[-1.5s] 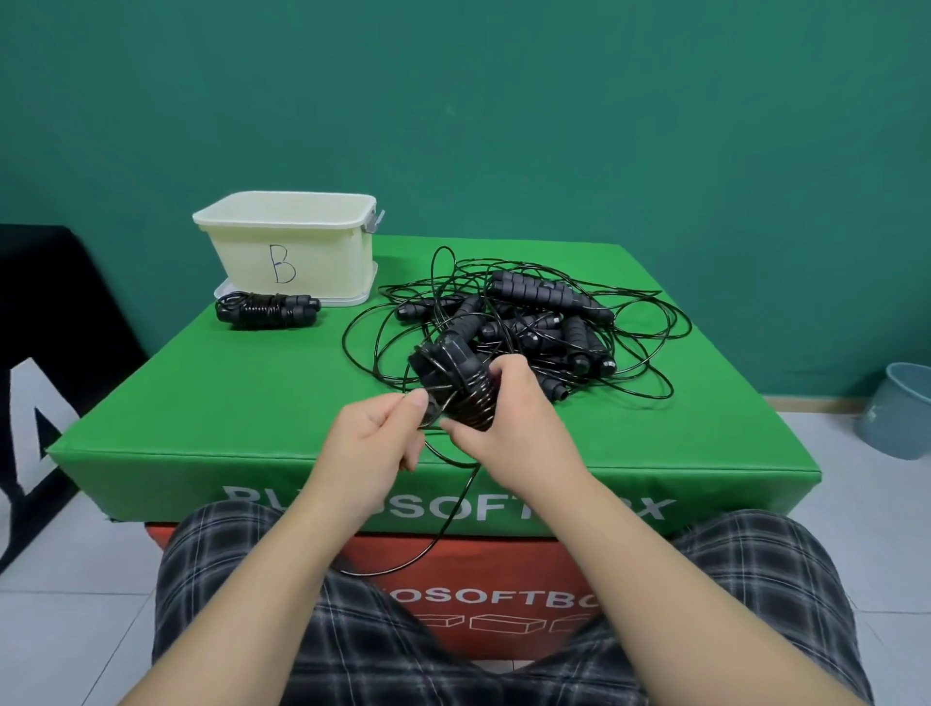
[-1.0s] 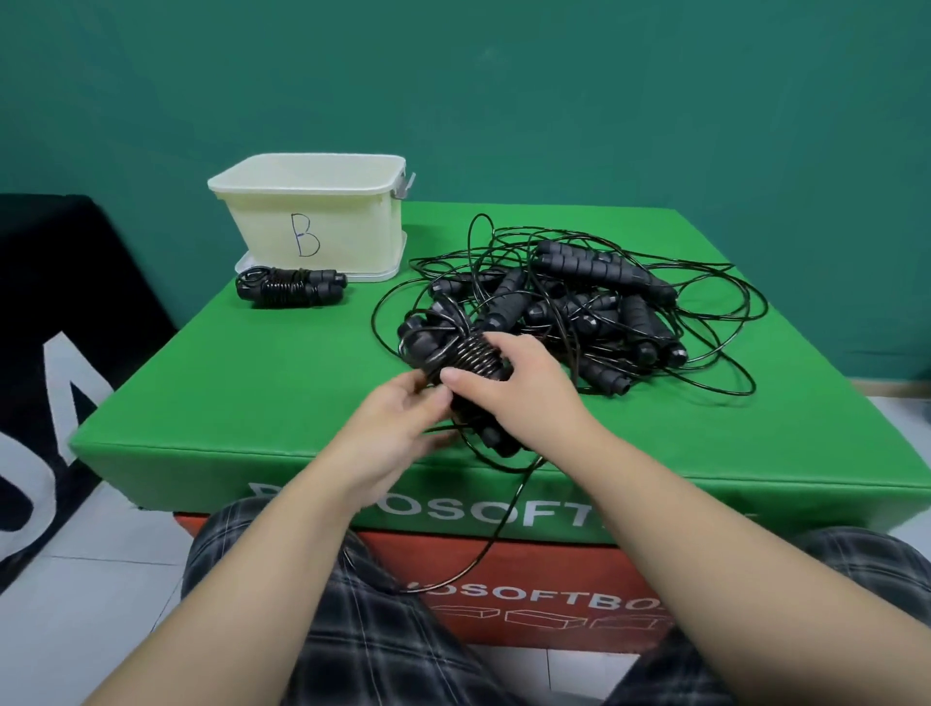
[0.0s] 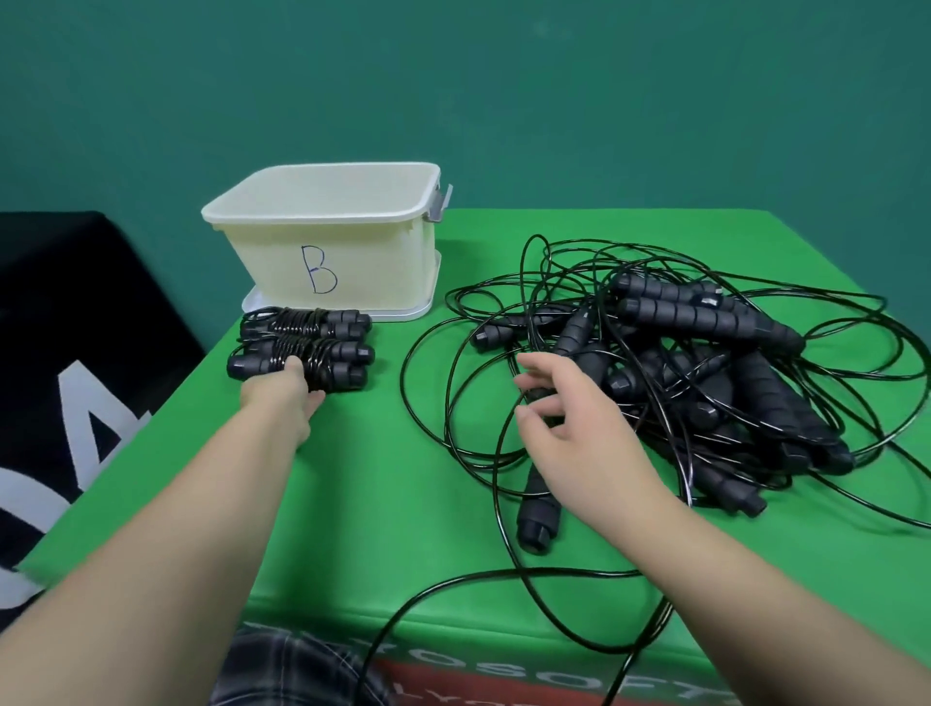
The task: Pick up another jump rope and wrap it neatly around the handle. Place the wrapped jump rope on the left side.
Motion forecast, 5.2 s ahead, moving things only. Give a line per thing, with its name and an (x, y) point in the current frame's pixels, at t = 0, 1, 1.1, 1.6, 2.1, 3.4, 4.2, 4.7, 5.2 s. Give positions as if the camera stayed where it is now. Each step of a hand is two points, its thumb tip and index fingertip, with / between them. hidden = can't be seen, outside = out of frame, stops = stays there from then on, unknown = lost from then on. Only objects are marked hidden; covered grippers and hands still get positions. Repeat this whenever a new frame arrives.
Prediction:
black jump rope with foam handles: (701, 313) (701, 313) (701, 313) (678, 315) (700, 340) (715, 395) outside outside outside
left hand: (297, 358)/(292, 363) (475, 411)/(451, 379) (474, 413)/(456, 381) (479, 424)/(470, 386) (496, 374)/(495, 363) (783, 395)/(691, 348) outside outside/(922, 238) (889, 190)/(739, 21)
right hand: (519, 405)/(510, 350) (654, 332)/(674, 254) (649, 332)/(663, 252) (664, 343)/(665, 294) (720, 368)/(667, 320) (716, 441)/(745, 371) (896, 392)/outside (857, 464)/outside outside

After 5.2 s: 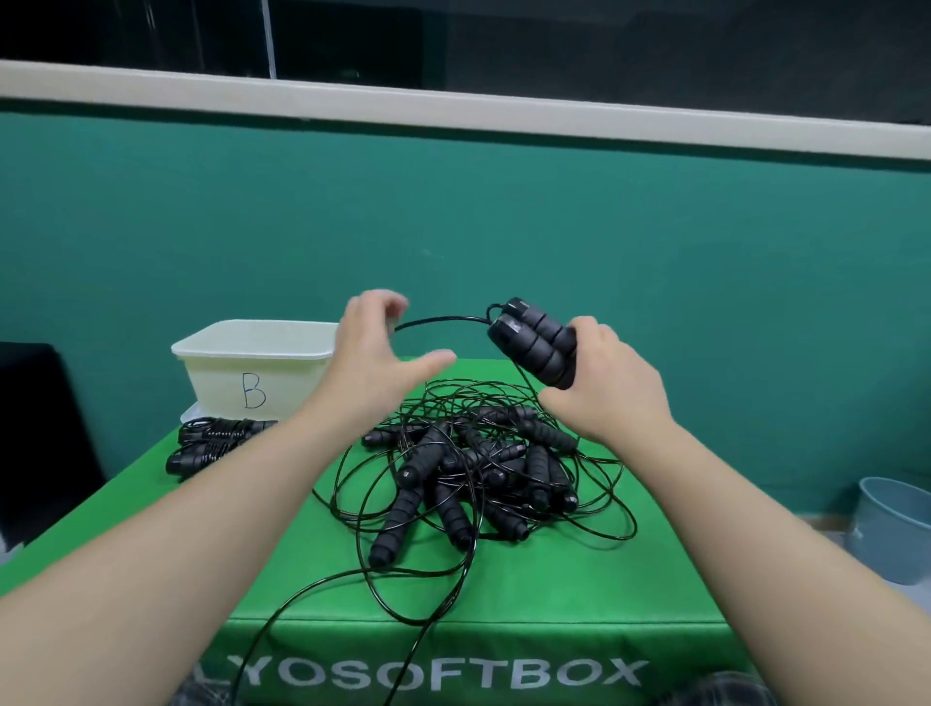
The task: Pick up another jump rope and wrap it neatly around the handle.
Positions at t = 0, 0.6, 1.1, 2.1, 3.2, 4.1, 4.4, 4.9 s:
black jump rope with foam handles: (545, 352) (559, 369) (564, 398) (545, 390) (588, 428) (589, 406) (629, 402) (602, 447)
left hand: (448, 351)/(410, 303) (364, 272)/(373, 266) (295, 245)/(274, 310) (105, 92)/(127, 100) (93, 61)/(54, 31) outside (226, 217)/(224, 172) (291, 349)/(298, 346)
right hand: (550, 382)/(569, 342) (551, 402)/(581, 383) (540, 419)/(579, 411) (523, 414)/(564, 407) (559, 451)/(595, 450) (551, 423)/(585, 432) (595, 420)/(636, 422) (581, 461)/(613, 461)

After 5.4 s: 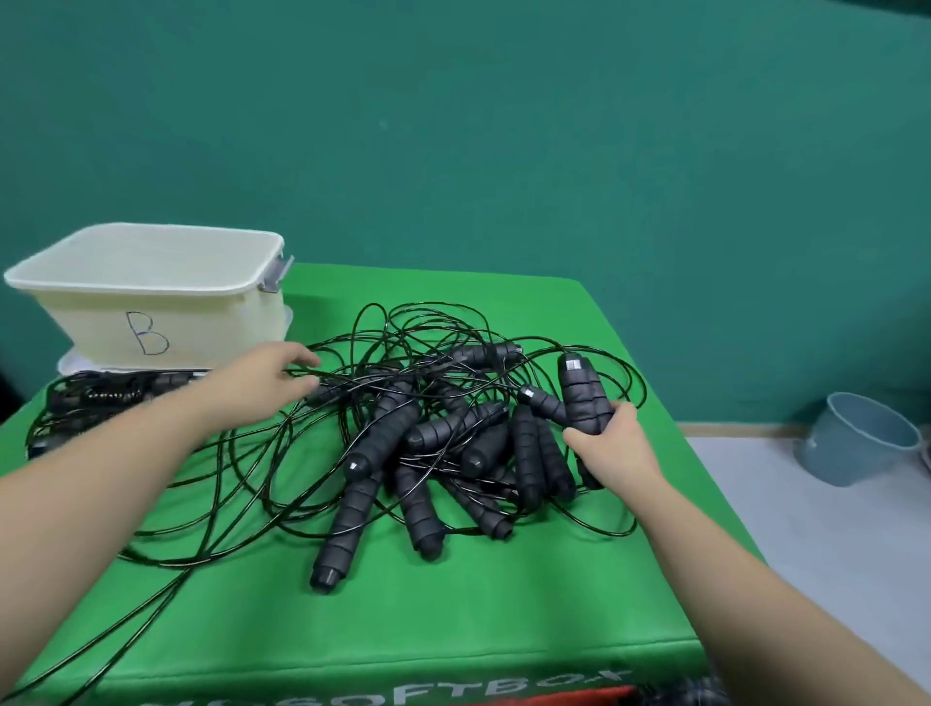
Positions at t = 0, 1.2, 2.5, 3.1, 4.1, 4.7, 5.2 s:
black jump rope with foam handles: (588, 413) (584, 406) (525, 367) (514, 328) (551, 368) (560, 365) (571, 373)
left hand: (321, 377)/(322, 360) (368, 382)/(354, 393) (192, 106)/(191, 98) (257, 65)/(242, 64) (252, 59)/(224, 75) outside (431, 179)/(426, 208)
right hand: (566, 430)/(596, 414) (457, 413)/(453, 385) (454, 242)/(457, 261) (421, 185)/(421, 161) (438, 149)/(441, 191) (472, 157)/(460, 210) (427, 76)/(417, 118)

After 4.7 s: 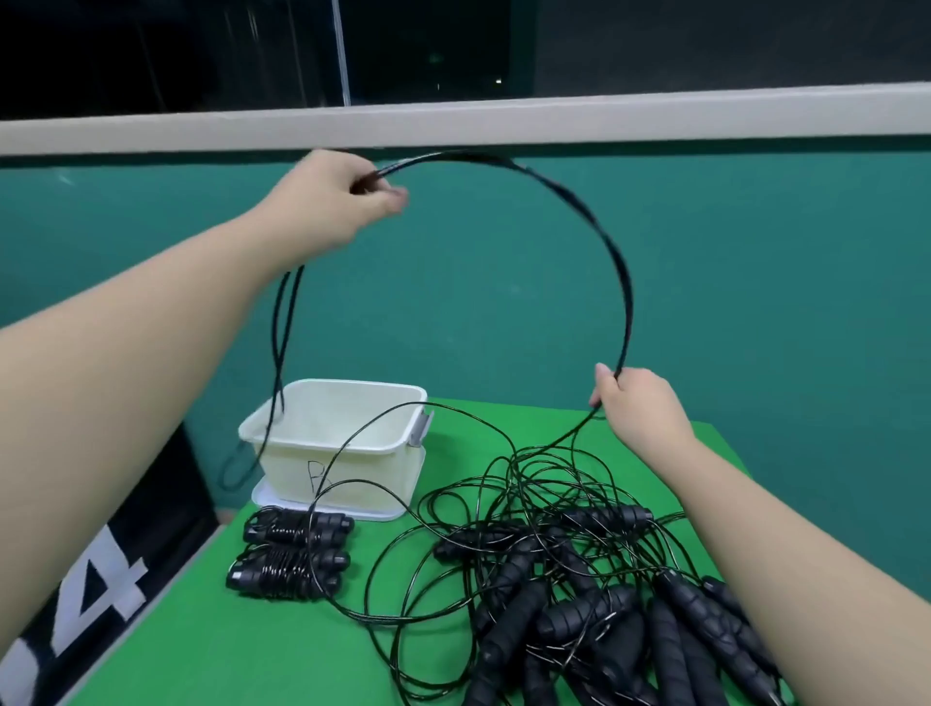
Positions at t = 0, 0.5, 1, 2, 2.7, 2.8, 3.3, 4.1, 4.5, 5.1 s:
black jump rope with foam handles: (719, 626) (731, 630) (720, 624) (651, 535) (613, 555) (605, 561) (587, 597) (544, 648) (531, 585) (519, 608)
left hand: (408, 189)/(395, 209) (571, 398)/(565, 420) (534, 248)/(538, 282) (478, 271)/(457, 301) (602, 436)/(606, 432) (625, 457)/(615, 446) (586, 492)/(588, 518) (455, 475)/(462, 538) (563, 615)/(542, 554) (523, 585)/(514, 550)
right hand: (605, 363)/(593, 407) (570, 319)/(561, 353) (535, 402)/(535, 412) (653, 361)/(661, 390) (601, 370)/(595, 393) (593, 376)/(583, 395) (571, 399)/(555, 414) (514, 700)/(528, 584) (517, 635)/(548, 595) (526, 670)/(543, 613)

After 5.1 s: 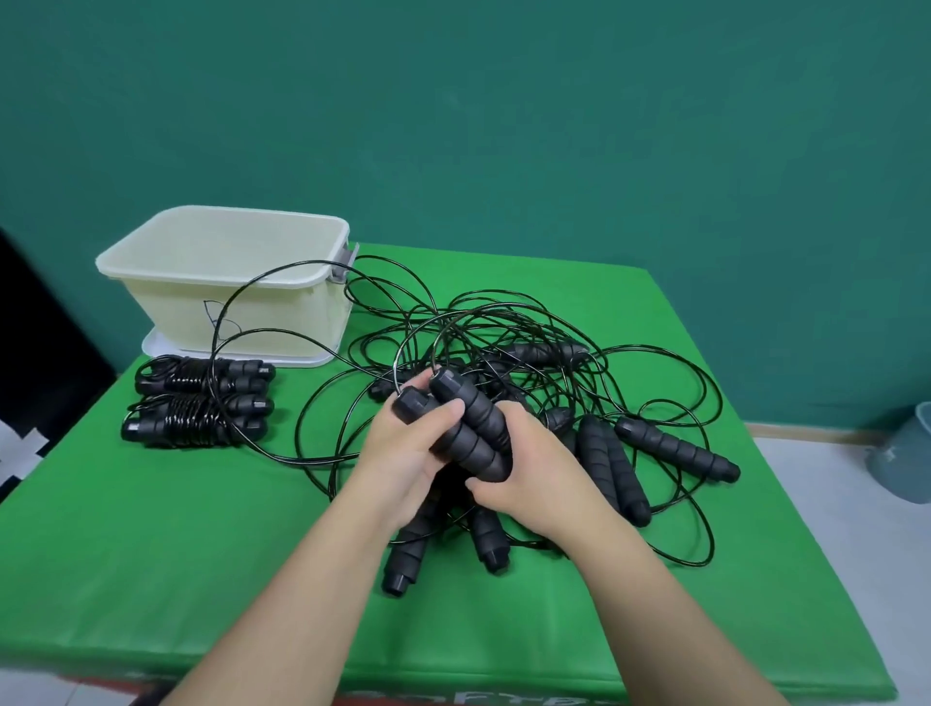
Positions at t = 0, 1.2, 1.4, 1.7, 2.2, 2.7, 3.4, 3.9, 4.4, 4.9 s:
black jump rope with foam handles: (460, 428) (489, 439) (494, 436) (499, 439) (517, 406) (588, 364) (633, 382) (620, 370) (583, 375) (529, 404)
left hand: (465, 407)/(455, 376) (457, 417)/(449, 408) (467, 415)/(460, 409) (475, 413)/(468, 417) (482, 388)/(473, 347) (455, 314)/(447, 296) (498, 456)/(536, 414) (501, 465)/(515, 458) (509, 450)/(522, 437) (424, 385)/(424, 381)
right hand: (467, 481)/(484, 432) (556, 456)/(524, 381) (548, 447)/(526, 390) (533, 458)/(528, 399) (548, 427)/(545, 386) (577, 406)/(594, 375) (605, 363)/(580, 373) (551, 393)/(551, 391) (533, 431)/(532, 410) (523, 445)/(519, 420)

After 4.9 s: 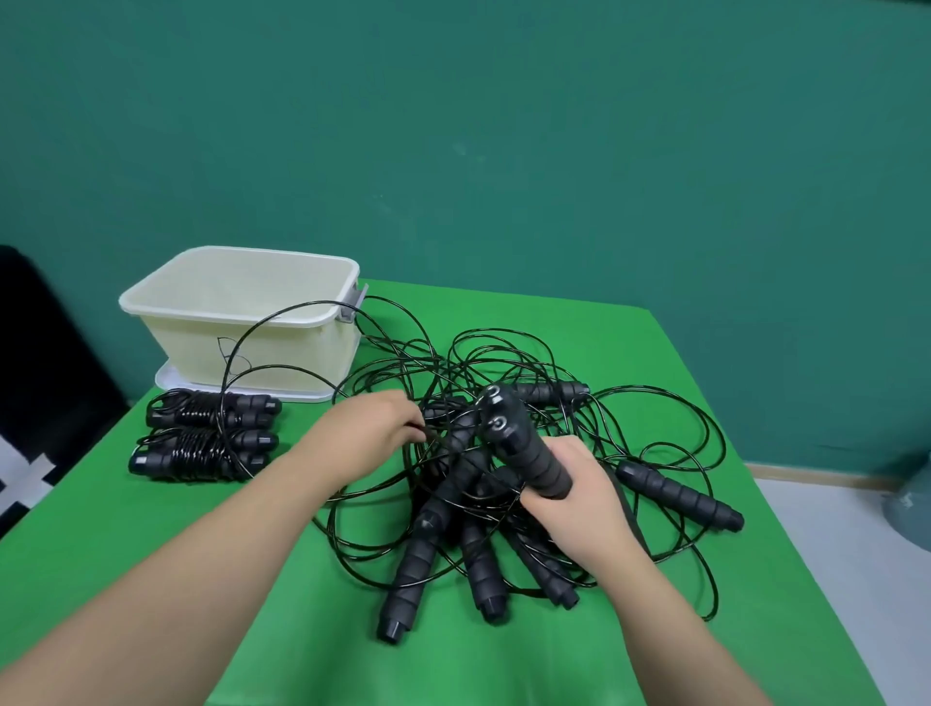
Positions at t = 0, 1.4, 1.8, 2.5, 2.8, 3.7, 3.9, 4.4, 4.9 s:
black jump rope with foam handles: (528, 448) (529, 485) (491, 677) outside outside outside outside outside outside
left hand: (426, 426)/(426, 422) (506, 611)/(519, 605) outside outside outside outside outside outside outside
right hand: (522, 490)/(518, 465) (530, 533)/(539, 503) outside outside outside/(484, 674) outside outside outside outside

